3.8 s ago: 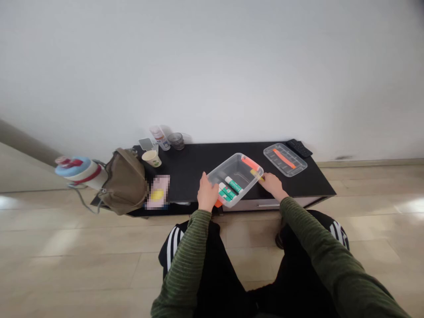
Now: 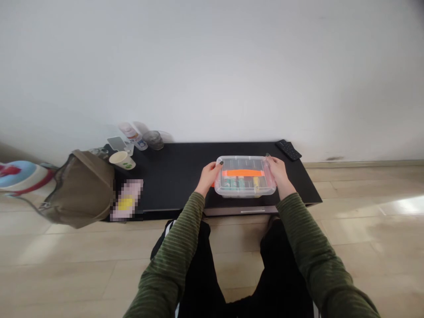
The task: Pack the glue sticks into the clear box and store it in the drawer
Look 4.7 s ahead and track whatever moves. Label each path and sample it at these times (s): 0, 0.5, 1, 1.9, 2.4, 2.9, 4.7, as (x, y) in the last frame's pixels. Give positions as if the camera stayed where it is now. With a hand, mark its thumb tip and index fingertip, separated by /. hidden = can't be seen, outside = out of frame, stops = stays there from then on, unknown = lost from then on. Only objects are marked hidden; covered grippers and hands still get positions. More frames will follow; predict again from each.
clear plastic box with orange latches: (244, 178) (244, 179) (244, 179) (242, 179) (235, 182) (226, 187) (236, 235)
clear lid with orange handle: (244, 173) (244, 173) (244, 173) (242, 172) (234, 175) (226, 181) (235, 230)
yellow glue stick: (256, 183) (256, 183) (256, 183) (256, 183) (247, 191) (236, 200) hidden
pale drawer with metal handle: (252, 211) (252, 211) (252, 211) (252, 211) (253, 212) (252, 211) (261, 261)

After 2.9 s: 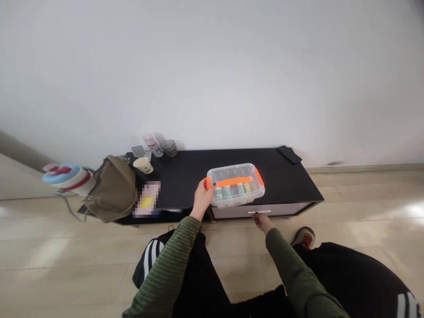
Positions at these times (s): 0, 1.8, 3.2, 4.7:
clear plastic box with orange latches: (235, 186) (245, 233) hidden hidden
clear lid with orange handle: (235, 181) (244, 229) hidden hidden
pale drawer with metal handle: (259, 212) (270, 258) (270, 258) hidden
left hand: (215, 184)/(210, 179) (228, 235)/(229, 236) (253, 230)/(251, 237) (240, 224)/(234, 206)
right hand: (253, 210)/(254, 211) (263, 234)/(260, 222) (255, 235)/(254, 237) unknown

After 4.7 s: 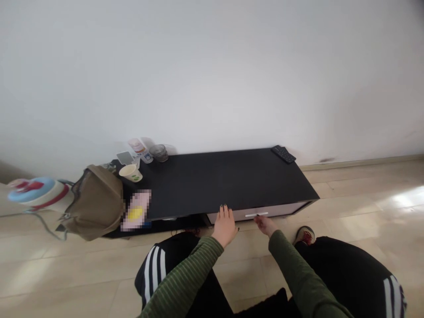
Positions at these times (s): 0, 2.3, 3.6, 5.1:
clear plastic box with orange latches: hidden (259, 196) (239, 181) (221, 173)
clear lid with orange handle: hidden (258, 188) (239, 175) (276, 170)
yellow glue stick: hidden (263, 199) (231, 169) (231, 169)
left hand: (237, 229)/(230, 210) (235, 206)/(237, 207) (212, 171)/(215, 185) (194, 176)/(191, 176)

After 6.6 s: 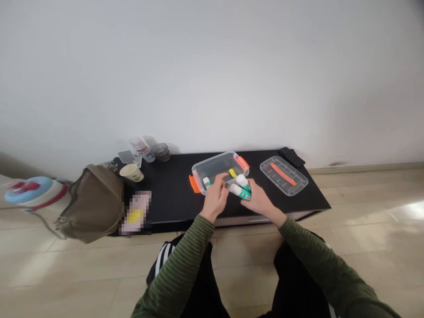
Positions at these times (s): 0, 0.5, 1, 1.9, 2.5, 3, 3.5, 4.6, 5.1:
yellow glue stick: (233, 174) (233, 174) (233, 174) (230, 172) (216, 170) (206, 169) (245, 193) (257, 187) (262, 182)
green and white glue stick: (207, 184) (207, 184) (207, 184) (207, 184) (206, 180) (204, 176) (248, 203) (259, 194) (269, 182)
green and white glue stick: (241, 193) (257, 189) (258, 185) (257, 183) stops
green and white glue stick: (246, 185) (259, 182) (262, 182) (264, 177) stops
small white cap: hidden (232, 183) hidden hidden hidden hidden hidden hidden (256, 187)
small white cap: hidden (233, 193) hidden hidden hidden hidden hidden hidden (254, 193)
left hand: (225, 184)/(228, 175) (229, 181)/(230, 182) (250, 195)/(246, 191) (247, 205)/(248, 189) (242, 202)/(244, 197) (234, 195)/(235, 188) (246, 188)/(245, 195) (249, 183)/(251, 192) (247, 192)/(241, 191)
right hand: (243, 199)/(241, 183) (258, 192)/(259, 182) (259, 191)/(264, 184) (234, 172)/(230, 167) unknown

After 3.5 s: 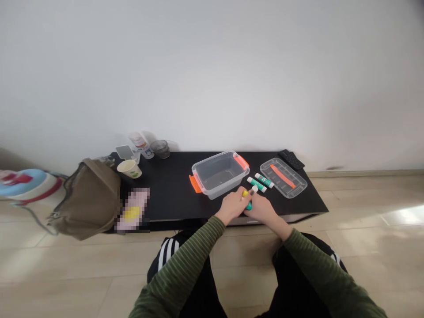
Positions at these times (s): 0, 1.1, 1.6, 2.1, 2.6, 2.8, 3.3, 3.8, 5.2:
yellow glue stick: (246, 193) (265, 186) (271, 181) (276, 176) stops
green and white glue stick: (250, 204) (257, 196) (267, 184) (263, 186) (258, 189) stops
small white cap: hidden hidden (256, 188) (256, 188) (265, 186) (274, 180) stops
small white cap: hidden hidden (253, 194) (253, 194) hidden hidden hidden (247, 186) hidden
left hand: (247, 188)/(246, 196) (250, 184)/(251, 193) (247, 193)/(241, 192) (253, 197)/(248, 185) (248, 196)/(248, 184) (248, 196)/(248, 183) (246, 194)/(248, 181) (250, 198)/(252, 195) (251, 196)/(252, 190)
right hand: (244, 208)/(246, 193) (259, 199)/(256, 191) (264, 188)/(269, 182) (258, 188)/(264, 181) (260, 192)/(264, 181) (258, 192)/(264, 181) (257, 196)/(260, 183) (261, 197)/(257, 191) (260, 198)/(263, 194)

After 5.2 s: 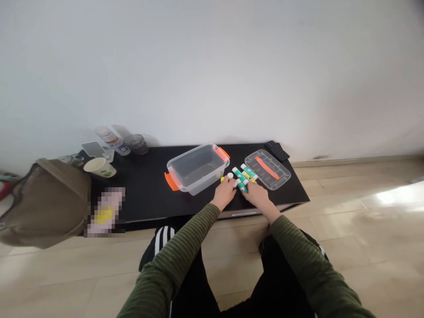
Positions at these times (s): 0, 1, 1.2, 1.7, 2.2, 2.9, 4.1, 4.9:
left hand: (235, 191)/(235, 184) (228, 175)/(228, 175) (229, 174)/(228, 175) (231, 177)/(231, 176) (234, 182)/(234, 179) (231, 185)/(231, 179) (228, 187)/(229, 183) (229, 175)/(228, 178)
right hand: (243, 192)/(248, 188) (242, 190)/(242, 184) (244, 188)/(243, 181) (245, 187)/(242, 180) (239, 196)/(238, 195) (239, 192)/(244, 187) (240, 180)/(243, 180) (247, 190)/(246, 187)

